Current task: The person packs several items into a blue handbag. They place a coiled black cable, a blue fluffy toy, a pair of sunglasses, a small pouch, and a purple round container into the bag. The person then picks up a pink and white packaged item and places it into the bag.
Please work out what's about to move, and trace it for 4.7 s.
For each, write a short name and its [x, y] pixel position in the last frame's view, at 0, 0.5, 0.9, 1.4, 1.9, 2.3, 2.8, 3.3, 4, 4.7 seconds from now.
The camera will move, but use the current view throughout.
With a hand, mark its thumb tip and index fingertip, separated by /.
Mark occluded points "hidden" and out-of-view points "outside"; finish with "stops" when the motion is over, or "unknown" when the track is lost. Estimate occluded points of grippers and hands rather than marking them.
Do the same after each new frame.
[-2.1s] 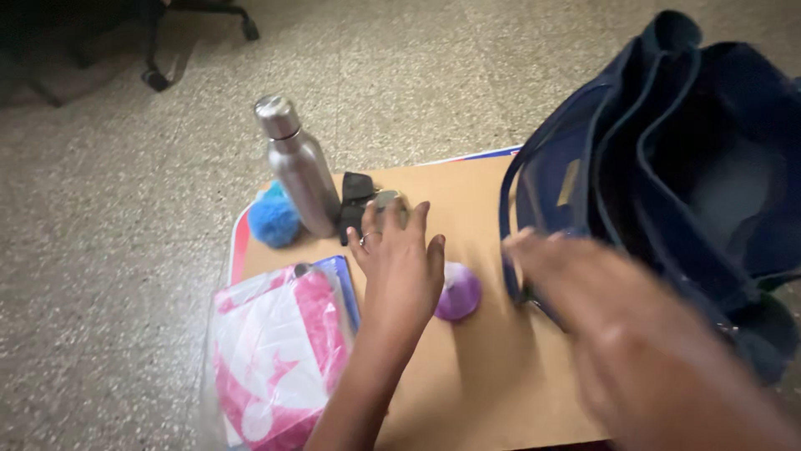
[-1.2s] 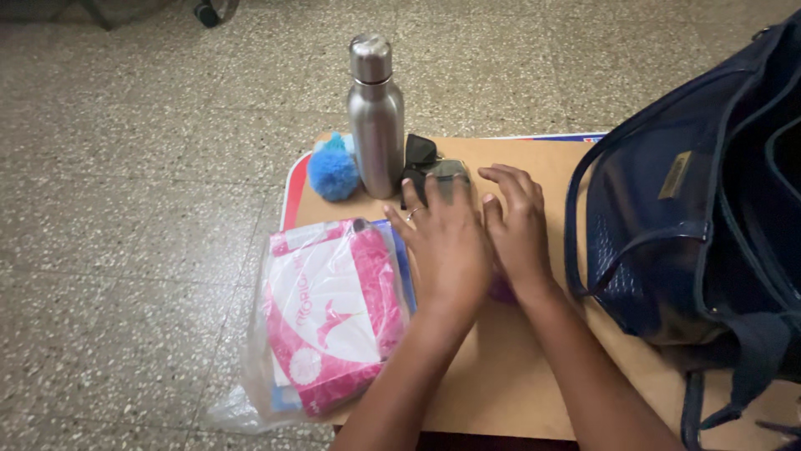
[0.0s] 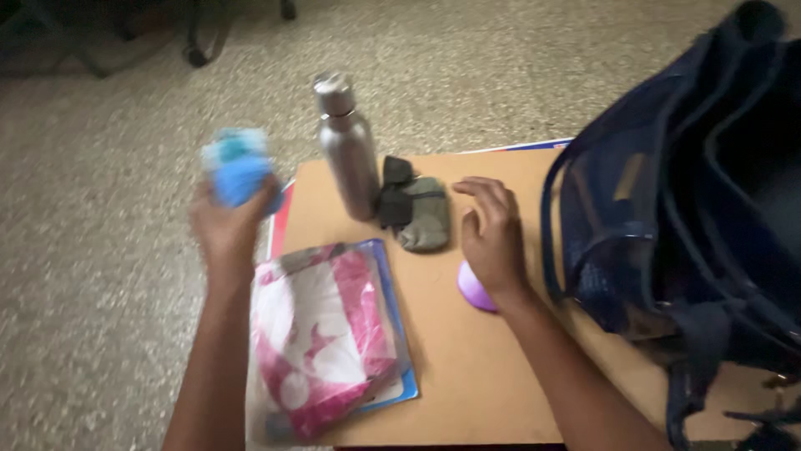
blue fluffy toy: [242, 172] [452, 211] [482, 201] [525, 244] outside outside [759, 188] [710, 271] [775, 249] [775, 249]
navy blue handbag: [688, 207] [688, 207] [688, 207] [688, 207] [688, 207] [667, 247] [671, 247] [683, 238] [691, 237] [689, 209]
left hand: [269, 180]/[242, 175] [478, 226]/[439, 192] [486, 237]/[437, 170] [462, 243]/[455, 218] [656, 198]/[654, 169] [733, 192]/[800, 161] [724, 172]/[768, 176] [706, 172]/[758, 173] [715, 184]/[762, 174] [696, 114]/[699, 96]
right hand: [472, 216]/[457, 188] [492, 194]/[467, 176] [488, 186]/[466, 174] [560, 221]/[527, 205] outside outside [744, 183]/[746, 154] [708, 263]/[680, 241] [767, 206]/[743, 177] [793, 235]/[775, 222]

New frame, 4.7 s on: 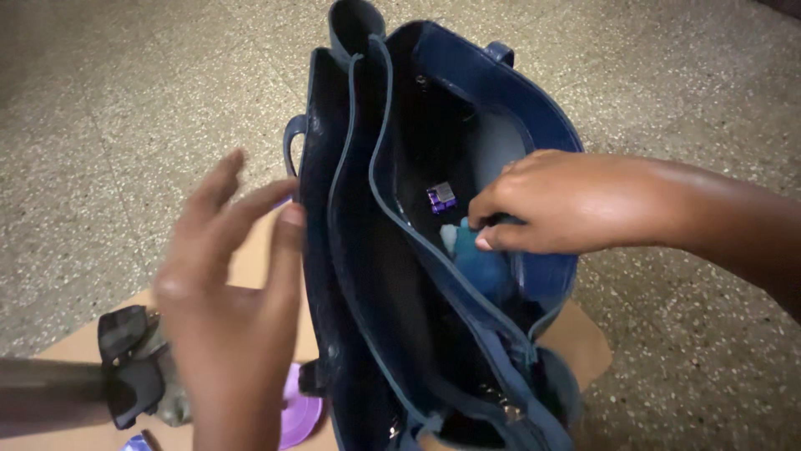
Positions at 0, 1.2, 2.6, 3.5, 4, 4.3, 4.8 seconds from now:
black sunglasses: [129, 365] [129, 365] [129, 365] [129, 365] [129, 365] [104, 359] [72, 342]
purple round container: [297, 406] [297, 406] [249, 430] [177, 420] outside stops
left hand: [296, 214]/[295, 188] [264, 372]/[240, 304] [177, 429]/[114, 396] [156, 431]/[108, 402] outside outside outside
right hand: [482, 247]/[477, 222] [295, 437]/[286, 303] [266, 419]/[245, 363] [214, 376]/[192, 347] [109, 414]/[70, 385] [107, 423]/[97, 369] [77, 417]/[86, 360]

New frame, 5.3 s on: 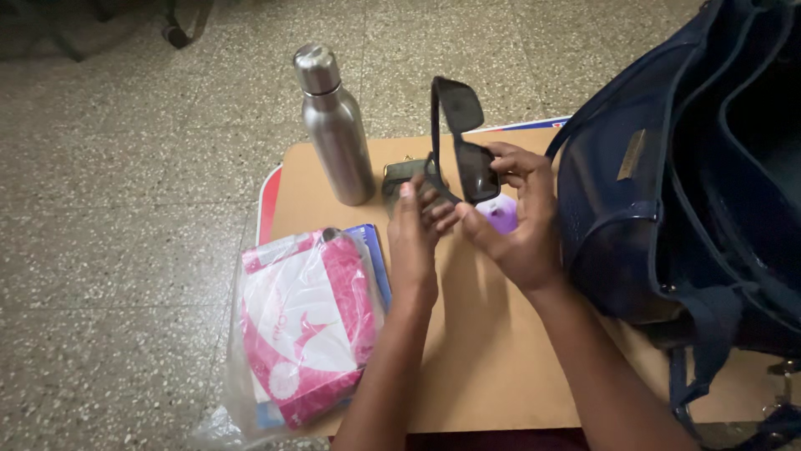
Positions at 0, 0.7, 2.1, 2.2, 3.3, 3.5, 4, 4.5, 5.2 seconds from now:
black sunglasses: [466, 142] [434, 181] [472, 206] [471, 207] [478, 214] [475, 215] [473, 208] [472, 196] [455, 184]
left hand: [405, 188]/[422, 174] [435, 200]/[431, 173] [429, 222]/[425, 170] [435, 216]/[432, 167] [426, 192]/[430, 189] [426, 195]/[421, 187] [416, 192]/[417, 177] [455, 206]/[437, 172] [436, 189]/[425, 171]
right hand: [462, 211]/[498, 163] [488, 184]/[482, 162] [476, 200]/[470, 189] [478, 196]/[473, 190] [543, 165]/[537, 153] [552, 163]/[537, 153] [497, 181]/[502, 173] [501, 192]/[493, 189] [480, 225]/[481, 184]

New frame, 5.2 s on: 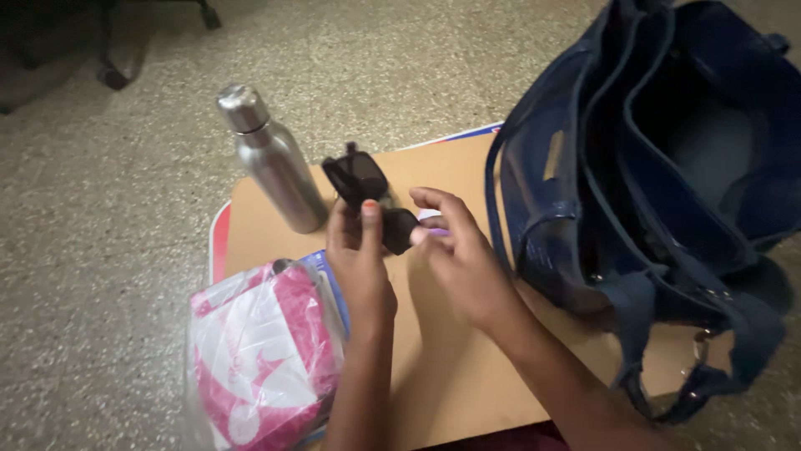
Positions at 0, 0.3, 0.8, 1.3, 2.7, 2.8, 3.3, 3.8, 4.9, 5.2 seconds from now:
black sunglasses: [374, 200] [424, 176] [592, 113] [638, 122] [679, 103] [723, 104] [746, 95] [668, 36] [596, 154] hidden
navy blue handbag: [645, 175] [645, 175] [645, 175] [645, 175] [636, 188] [637, 183] [655, 186] [644, 203] [662, 180] [660, 179]
left hand: [372, 204]/[361, 187] [411, 171]/[401, 155] [587, 100]/[563, 89] [593, 96]/[574, 93] [504, 143]/[497, 88] [494, 144]/[489, 89] [541, 144]/[533, 94] [528, 148]/[510, 93] [522, 73]/[508, 104] [522, 74]/[507, 103]
right hand: [417, 233]/[414, 194] [530, 396]/[490, 295] [612, 129]/[579, 111] [642, 130]/[602, 108] [666, 133]/[664, 49] [701, 128]/[694, 50] [712, 110]/[726, 75] [662, 39]/outside [575, 126]/[599, 74] [540, 132]/[572, 77]

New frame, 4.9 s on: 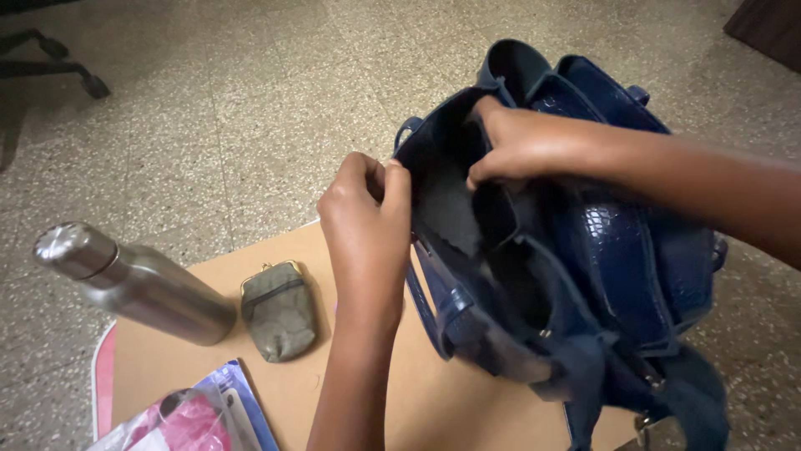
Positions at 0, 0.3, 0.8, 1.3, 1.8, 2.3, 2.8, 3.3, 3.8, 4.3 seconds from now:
navy blue handbag: [557, 232] [555, 230] [556, 228] [563, 229] [563, 227] [566, 231] [534, 226] stops
left hand: [396, 161]/[390, 190] [396, 160]/[390, 188] [395, 165]/[385, 196] [397, 165]/[384, 194] [395, 165]/[394, 176] [394, 174]/[396, 178] [385, 174]/[398, 171] [355, 210]/[349, 196] [247, 323]/[238, 306] [252, 327]/[240, 310]
right hand: [470, 187]/[483, 127] [441, 190]/[461, 130] [470, 165]/[469, 160] [468, 168]/[469, 160] [509, 168]/[471, 156] [542, 116]/[546, 109] [543, 137]/[525, 128] [540, 183]/[528, 158] [452, 362]/[431, 282] [302, 439]/[274, 406]

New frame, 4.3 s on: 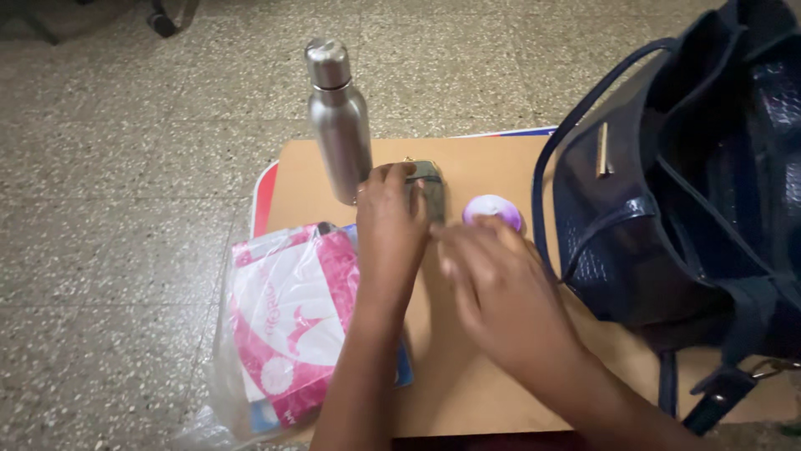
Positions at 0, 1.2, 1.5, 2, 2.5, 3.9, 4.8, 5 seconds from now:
small grey-green pouch: [425, 190] [415, 191] [422, 198] [432, 194] [433, 196] outside [717, 222] [670, 240]
navy blue handbag: [682, 188] [682, 188] [682, 188] [682, 188] [682, 188] [705, 214] [698, 218] [693, 216]
left hand: [417, 184]/[409, 169] [414, 209]/[388, 189] [412, 204]/[388, 181] [419, 175]/[383, 149] [420, 179]/[402, 147] [666, 124]/[763, 84] [649, 137]/[686, 156] [653, 139]/[700, 158]
right hand: [458, 270]/[441, 237] [430, 208]/[442, 181] [428, 212]/[447, 185] [453, 221]/[457, 179] [443, 198]/[449, 178] outside [721, 177]/[717, 165] [668, 197]/[652, 191]

